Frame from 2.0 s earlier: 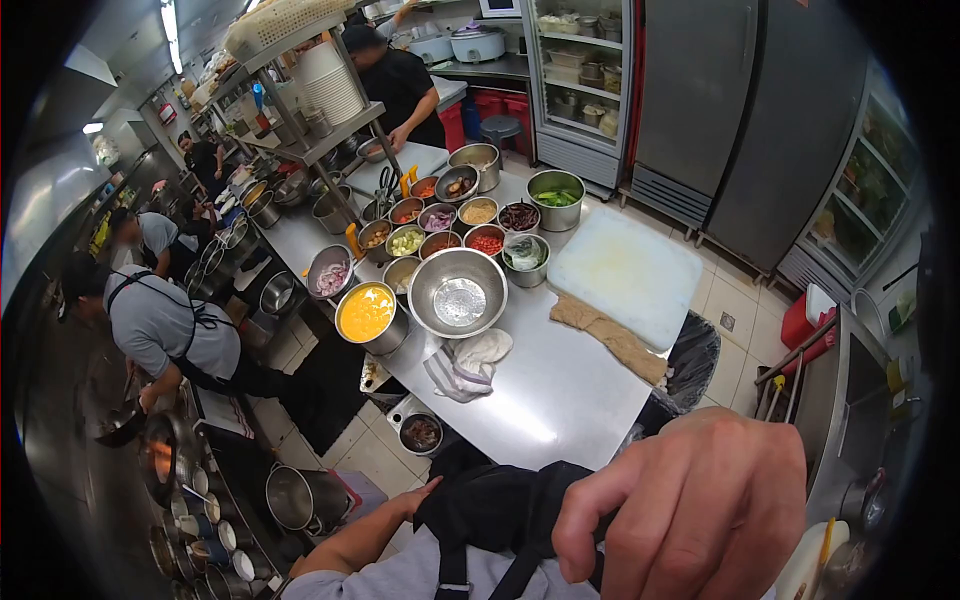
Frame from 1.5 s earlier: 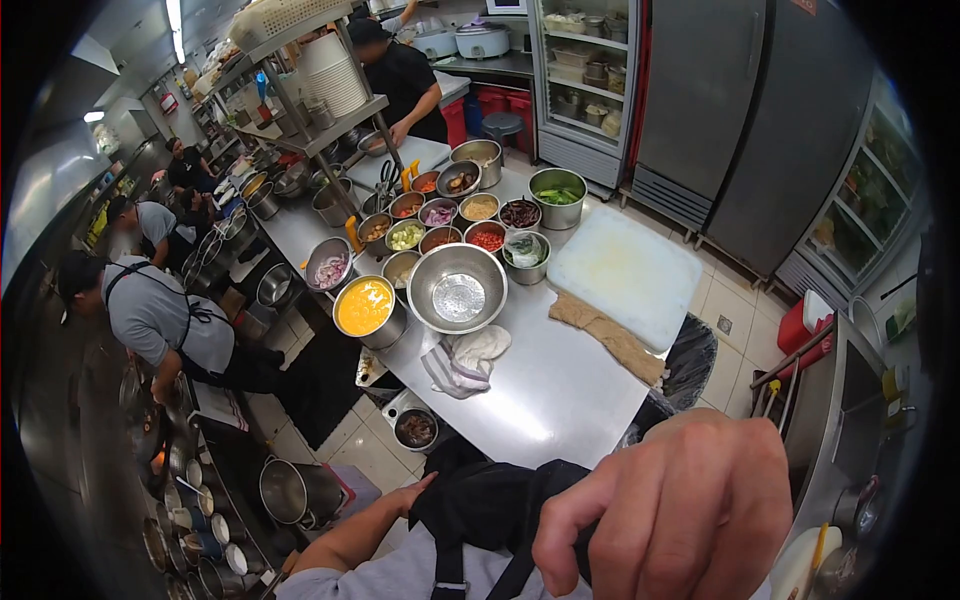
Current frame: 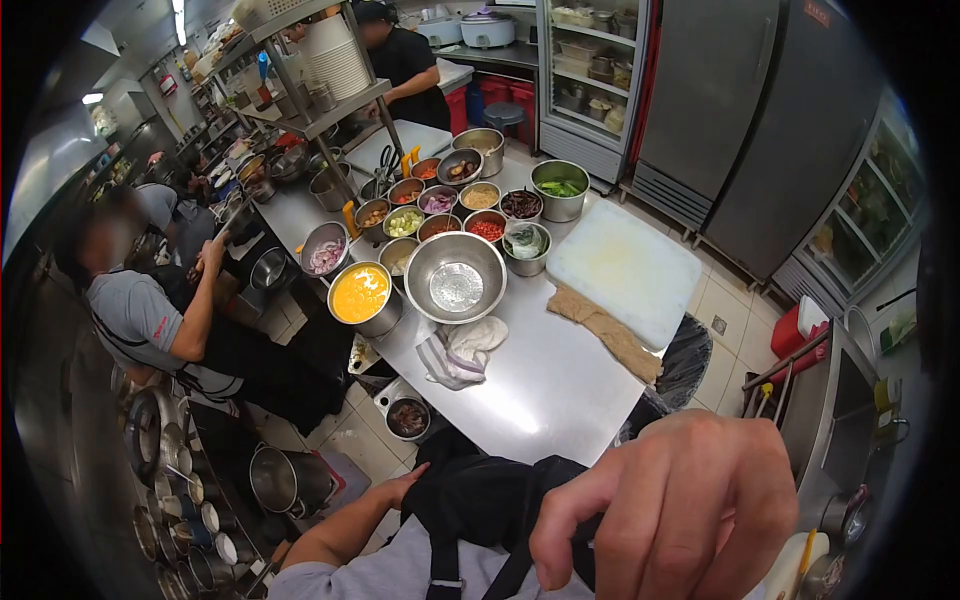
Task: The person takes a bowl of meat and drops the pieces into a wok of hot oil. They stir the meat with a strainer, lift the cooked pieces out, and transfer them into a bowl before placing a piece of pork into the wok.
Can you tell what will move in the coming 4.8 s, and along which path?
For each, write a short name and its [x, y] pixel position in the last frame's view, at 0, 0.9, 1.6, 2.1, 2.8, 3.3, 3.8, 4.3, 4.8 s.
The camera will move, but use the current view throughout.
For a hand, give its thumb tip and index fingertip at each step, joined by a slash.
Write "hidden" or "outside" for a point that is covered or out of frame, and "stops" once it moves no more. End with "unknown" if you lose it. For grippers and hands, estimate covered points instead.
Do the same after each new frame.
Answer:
wooden toothpick: hidden hidden hidden hidden hidden hidden [542, 293] [579, 356] hidden
right hand: outside outside [711, 568]/[696, 580] [718, 570]/[706, 582] [719, 590]/[707, 590] [713, 593]/[705, 591] [569, 289]/[574, 286] [589, 339]/[592, 336] [626, 429]/[628, 428]

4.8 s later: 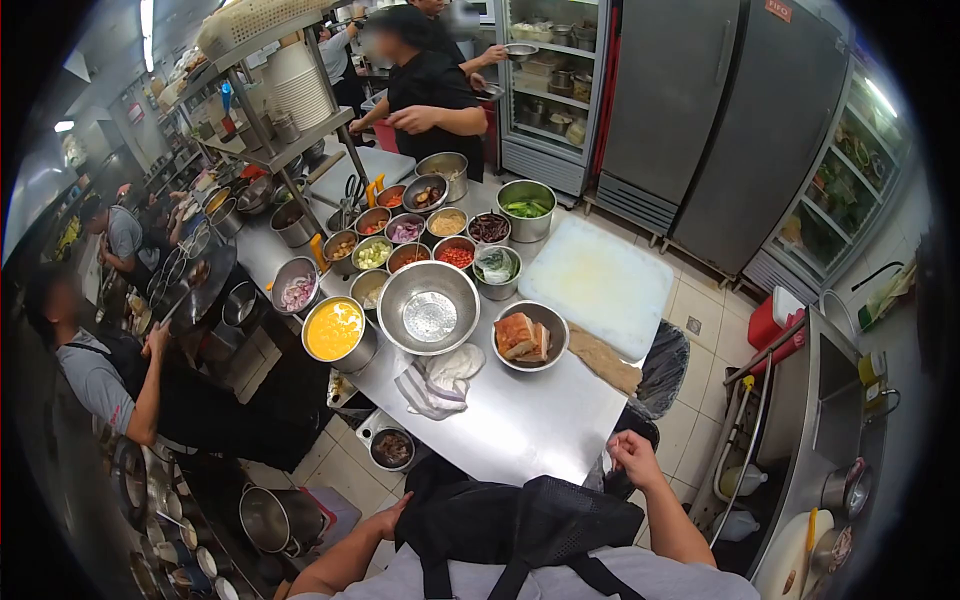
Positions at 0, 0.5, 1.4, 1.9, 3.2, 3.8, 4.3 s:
small steel meat bowl: [521, 51] [521, 51] [521, 51] [521, 51] [521, 51] [591, 375] [577, 400]
red meat pieces: hidden hidden [610, 195] [610, 195] [610, 195] [586, 371] [575, 387]
left hand: [417, 527]/[432, 506] [403, 516]/[404, 490] [410, 505]/[407, 492] [414, 508]/[404, 494] [397, 505]/[391, 493] [391, 543]/[390, 529] [377, 565]/[373, 552]
right hand: [614, 443]/[615, 441] [648, 455]/[648, 456] [643, 449]/[641, 451] [637, 461]/[635, 448] [629, 408]/[625, 403] [625, 387]/[619, 401] [594, 425]/[592, 423]

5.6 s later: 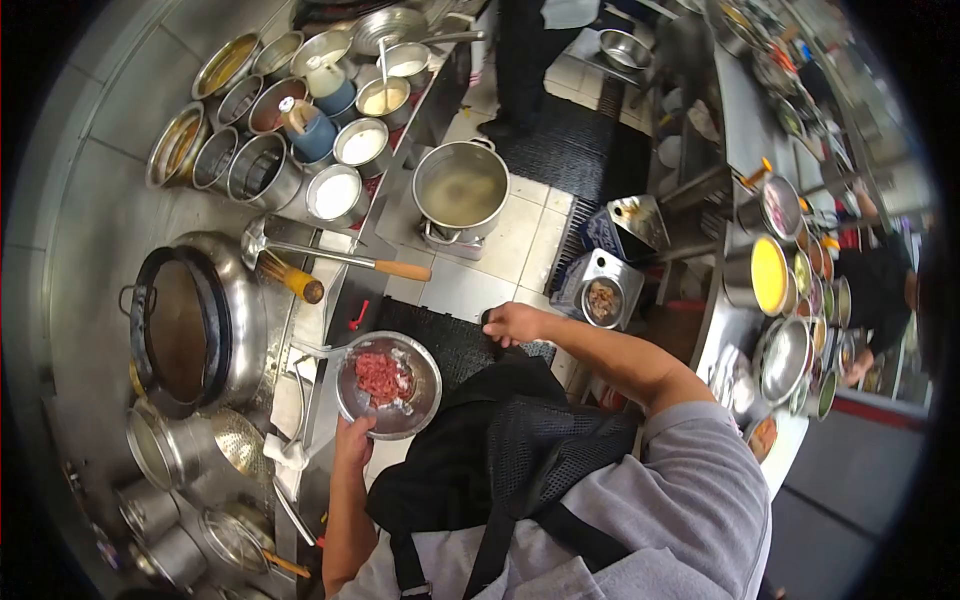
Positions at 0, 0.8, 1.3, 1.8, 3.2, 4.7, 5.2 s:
small steel meat bowl: [389, 385] [432, 491] [384, 479] [278, 503] [182, 471] [184, 449] [177, 463]
metal tongs: hidden hidden hidden [388, 187] [137, 439] [134, 365] [87, 409]
red meat pieces: [379, 378] [413, 491] [360, 481] [267, 533] [181, 506] [176, 481] [170, 497]
left hand: [371, 418]/[364, 384] [420, 512]/[407, 504] [375, 506]/[360, 496] [297, 536]/[282, 532] [195, 483]/[190, 485] [192, 462]/[188, 463] [179, 485]/[185, 476]
right hand: [483, 325]/[492, 331] [421, 238]/[417, 227] [429, 244]/[426, 235] [409, 148]/[429, 144] [128, 416]/[120, 411] [131, 347]/[128, 341] [82, 392]/[73, 379]

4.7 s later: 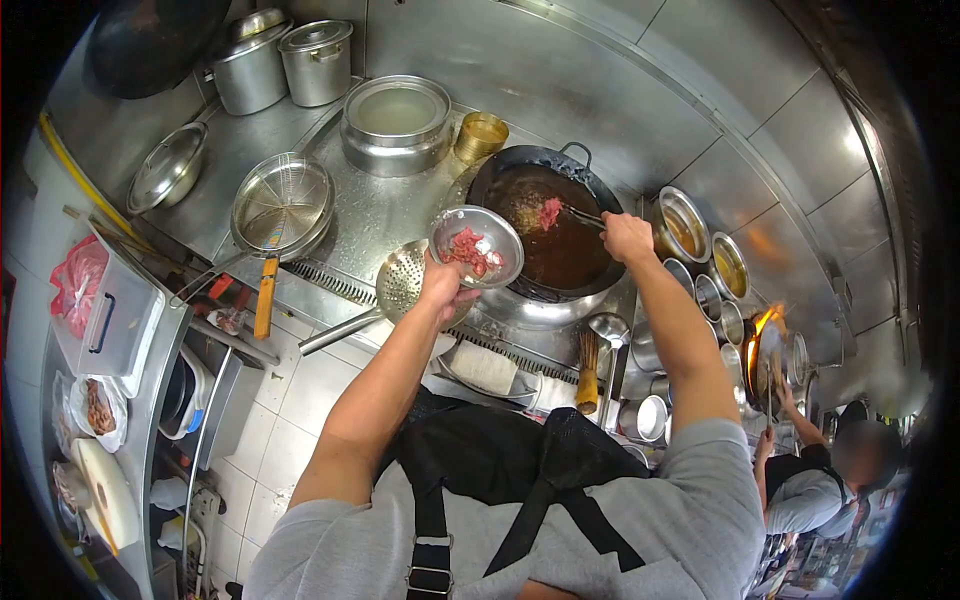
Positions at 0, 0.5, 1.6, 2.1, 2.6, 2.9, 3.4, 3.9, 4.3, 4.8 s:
small steel meat bowl: [475, 247] [467, 237] [469, 175] [349, 287] [278, 465] outside outside hidden hidden hidden
metal tongs: [582, 216] [610, 167] hidden [652, 397] [469, 399] [351, 430] [248, 332] [319, 84] [369, 139] [377, 107]
red meat pieces: [470, 252] [464, 244] [557, 233] hidden hidden hidden hidden hidden hidden hidden
left hand: [469, 265]/[451, 239] [443, 231]/[438, 230] [456, 171]/[428, 148] [305, 292]/[312, 280] [253, 498]/[262, 478] outside outside outside [273, 528]/[265, 519] [248, 492]/[242, 487]
right hand: [608, 230]/[609, 221] [644, 193]/[654, 177] [649, 208]/[655, 202] [657, 414]/[643, 421] [500, 409]/[493, 422] [390, 429]/[383, 438] [251, 339]/[255, 335] [301, 133]/[304, 139] [372, 151]/[379, 163] [373, 114]/[387, 117]

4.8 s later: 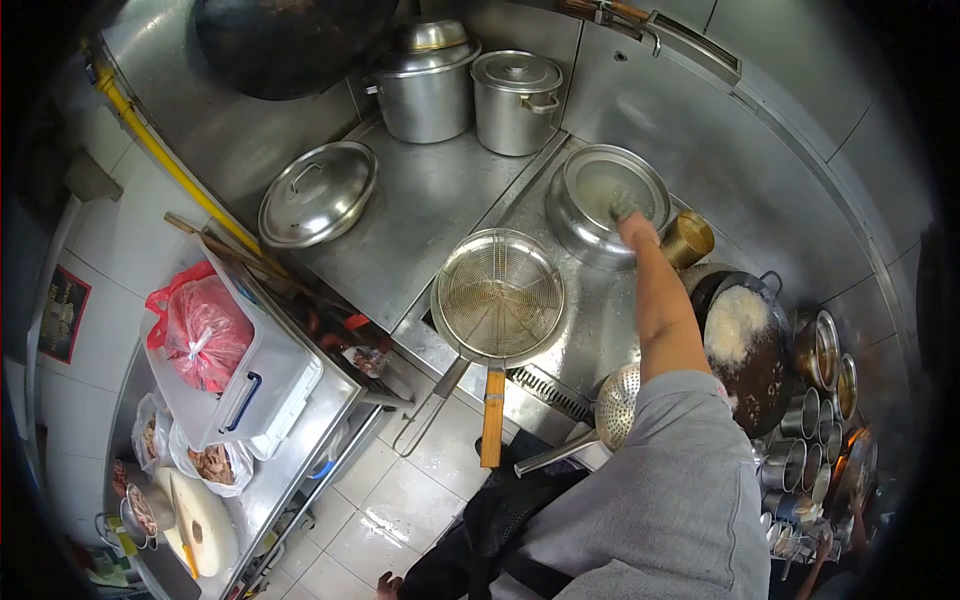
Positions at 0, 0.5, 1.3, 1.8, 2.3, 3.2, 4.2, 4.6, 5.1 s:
metal tongs: [624, 207] [639, 206] [622, 304] [678, 550] outside hidden hidden hidden hidden
wire strainer with wooden handle: [498, 294] [498, 294] [498, 294] [498, 294] [498, 294] [498, 294] [417, 239] [301, 320] [496, 293]
fine mesh skimmer with metal handle: [486, 312] [486, 312] [486, 312] [486, 312] [486, 312] [486, 312] [495, 314] [503, 305] [827, 377]
left hand: [400, 567]/[389, 558] [398, 569]/[389, 560] [379, 565]/[371, 555] [391, 548]/[390, 538] [467, 553]/[467, 541] [479, 568]/[470, 554] [459, 506]/[452, 474] [380, 543]/[363, 509] [505, 449]/[503, 438]
right hand: [622, 217]/[630, 220] [634, 225]/[644, 232] [625, 334]/[629, 336] [698, 576]/[712, 556] outside [710, 568]/[709, 566] [460, 460]/[458, 422] [551, 452]/[547, 433] [790, 497]/[806, 479]

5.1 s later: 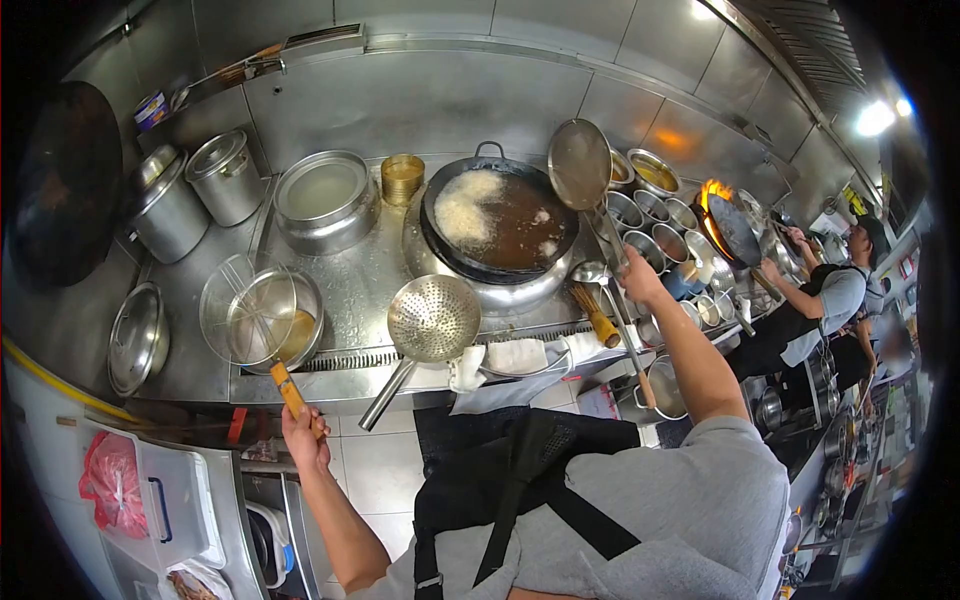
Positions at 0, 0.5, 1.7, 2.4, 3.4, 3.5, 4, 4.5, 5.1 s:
wire strainer with wooden handle: [249, 310] [275, 315] stops
fine mesh skimmer with metal handle: [581, 165] [517, 236] [520, 191] [551, 187] [541, 155] [531, 156] [531, 163] [503, 171] [474, 202]
left hand: [303, 403]/[299, 397] [318, 461]/[310, 459] [332, 444]/[322, 436] [306, 463]/[296, 456] [304, 482]/[295, 478] [309, 481]/[298, 476] [319, 492]/[302, 487] [322, 507]/[310, 504] [332, 506]/[316, 501]
right hand: [621, 263]/[621, 238] [591, 276]/[582, 272] [578, 259]/[573, 249] [584, 267]/[585, 254] [632, 264]/[616, 224] [632, 267]/[615, 229] [622, 258]/[606, 224] [597, 252]/[580, 222] [595, 268]/[571, 242]

